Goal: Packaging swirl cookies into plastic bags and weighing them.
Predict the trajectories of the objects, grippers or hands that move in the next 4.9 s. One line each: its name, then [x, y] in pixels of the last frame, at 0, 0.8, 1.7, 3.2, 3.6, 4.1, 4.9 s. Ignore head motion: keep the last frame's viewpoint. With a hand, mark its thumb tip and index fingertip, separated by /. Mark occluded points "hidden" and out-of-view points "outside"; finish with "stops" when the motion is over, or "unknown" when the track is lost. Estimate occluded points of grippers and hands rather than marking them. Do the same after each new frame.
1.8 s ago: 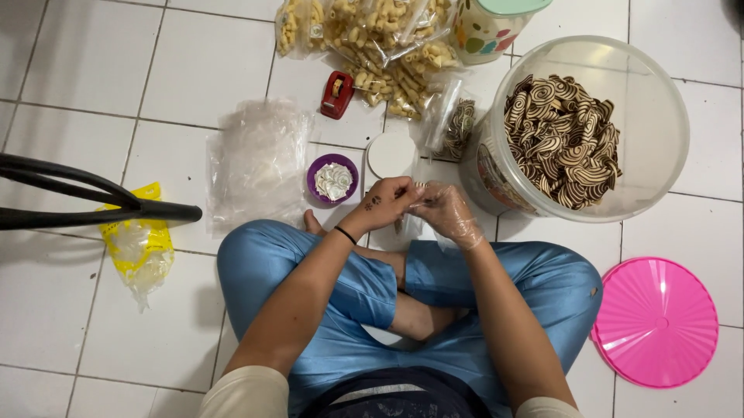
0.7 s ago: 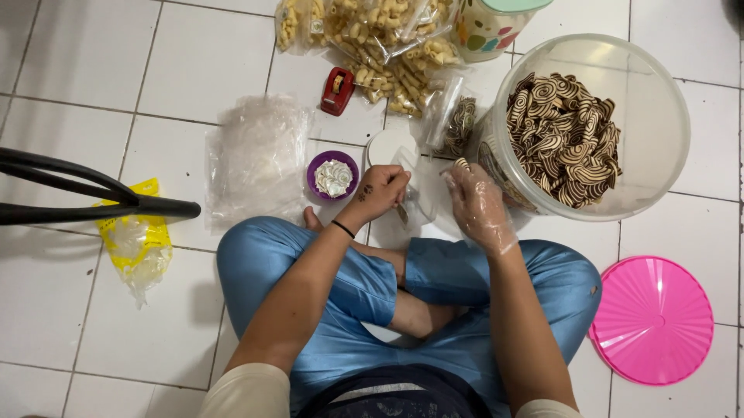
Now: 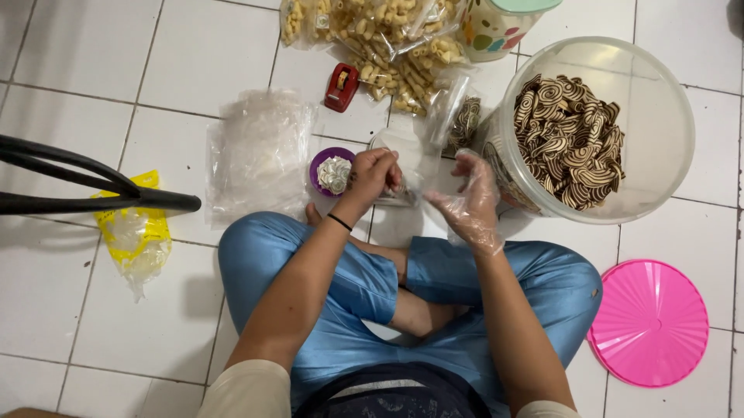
clear plastic bag with swirl cookies: [407, 180] [398, 165] [396, 154] [400, 184] [407, 214] [415, 183] [408, 187]
left hand: [395, 156]/[394, 177] [373, 154]/[357, 148] [378, 157]/[369, 149] [390, 154]/[377, 157] [424, 183]/[410, 194] [392, 154]/[394, 165] [386, 149]/[394, 165]
right hand: [418, 192]/[457, 154] [422, 147]/[419, 145] [429, 179]/[433, 173] [429, 190]/[421, 189] [414, 203]/[428, 210] [438, 186]/[452, 203] [475, 178]/[477, 189]

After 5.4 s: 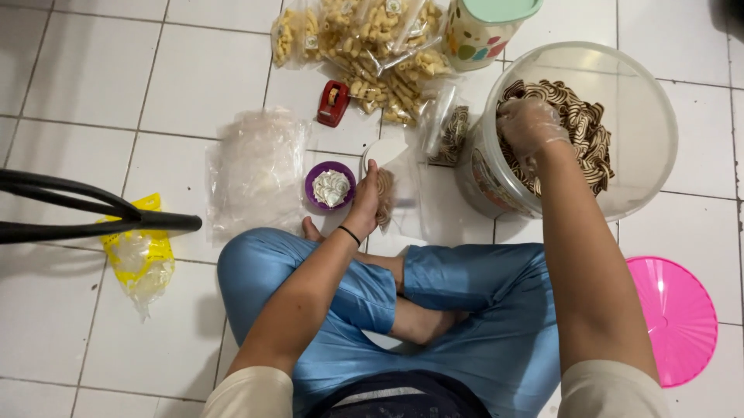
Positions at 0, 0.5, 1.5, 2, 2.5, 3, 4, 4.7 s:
clear plastic bag with swirl cookies: [392, 193] [389, 191] [389, 187] [376, 174] [400, 165] [386, 167] [388, 167] [386, 176]
left hand: [373, 160]/[382, 174] [370, 156]/[378, 168] [364, 152]/[368, 161] [339, 148]/[352, 158] [349, 158]/[350, 169] [353, 152]/[359, 158] [361, 155]/[367, 162] [364, 148]/[370, 158]
right hand: [493, 124]/[493, 118] [504, 129]/[513, 126] [422, 185]/[429, 175] [403, 207]/[432, 165] [422, 154]/[415, 157] [426, 175]/[429, 165] [412, 172]/[423, 167] [390, 198]/[394, 188]

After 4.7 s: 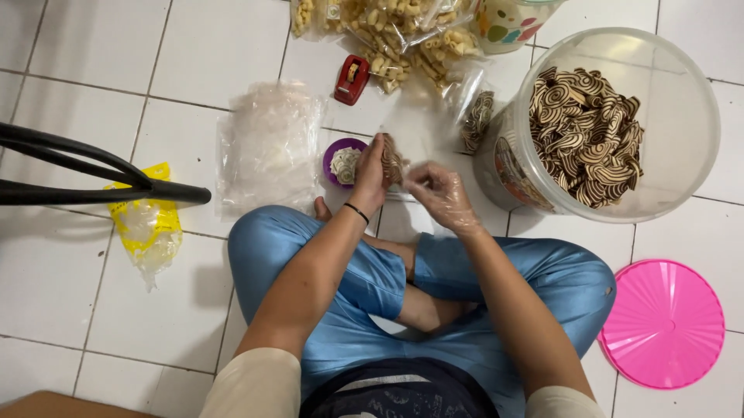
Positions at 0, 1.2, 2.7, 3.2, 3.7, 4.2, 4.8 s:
clear plastic bag with swirl cookies: [401, 161] [402, 167] [407, 174] [416, 175] [420, 178] [401, 178] [405, 176]
left hand: [380, 130]/[385, 141] [379, 137]/[391, 146] [389, 143]/[397, 151] [414, 158]/[415, 158] [397, 148]/[411, 151] [387, 147]/[394, 158] [387, 148]/[393, 153]
right hand: [404, 184]/[409, 174] [449, 182]/[438, 172] [432, 190]/[422, 179] [418, 196]/[428, 182] [479, 171]/[480, 168] [534, 140]/[547, 132] [531, 112]/[531, 96]

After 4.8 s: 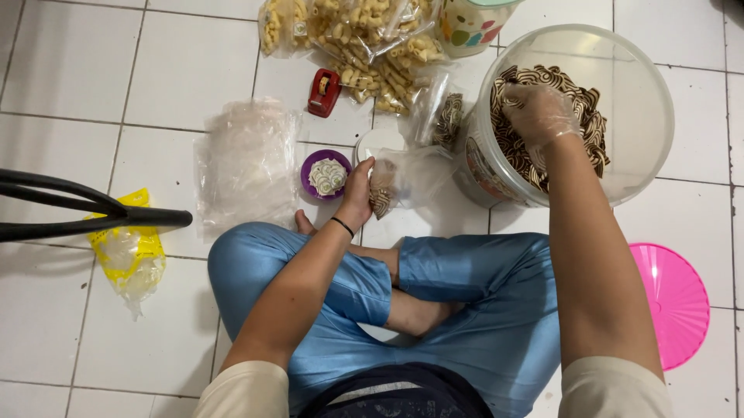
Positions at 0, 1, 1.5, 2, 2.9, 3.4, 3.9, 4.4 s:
clear plastic bag with swirl cookies: [389, 185] [389, 179] [386, 181] [383, 184] [399, 176] [399, 185] [391, 178] [392, 168]
left hand: [369, 159]/[376, 163] [369, 165]/[386, 165] [368, 166]/[383, 164] [358, 156]/[375, 162] [379, 155]/[372, 141] [399, 171]/[392, 164] [370, 152]/[379, 164] [358, 165]/[359, 166]
right hand: [505, 112]/[503, 97] [492, 124]/[491, 102] [518, 105]/[510, 84] [426, 170]/[427, 145] [426, 160]/[415, 163] [421, 158]/[413, 164] [419, 163]/[417, 162] [421, 155]/[418, 157]

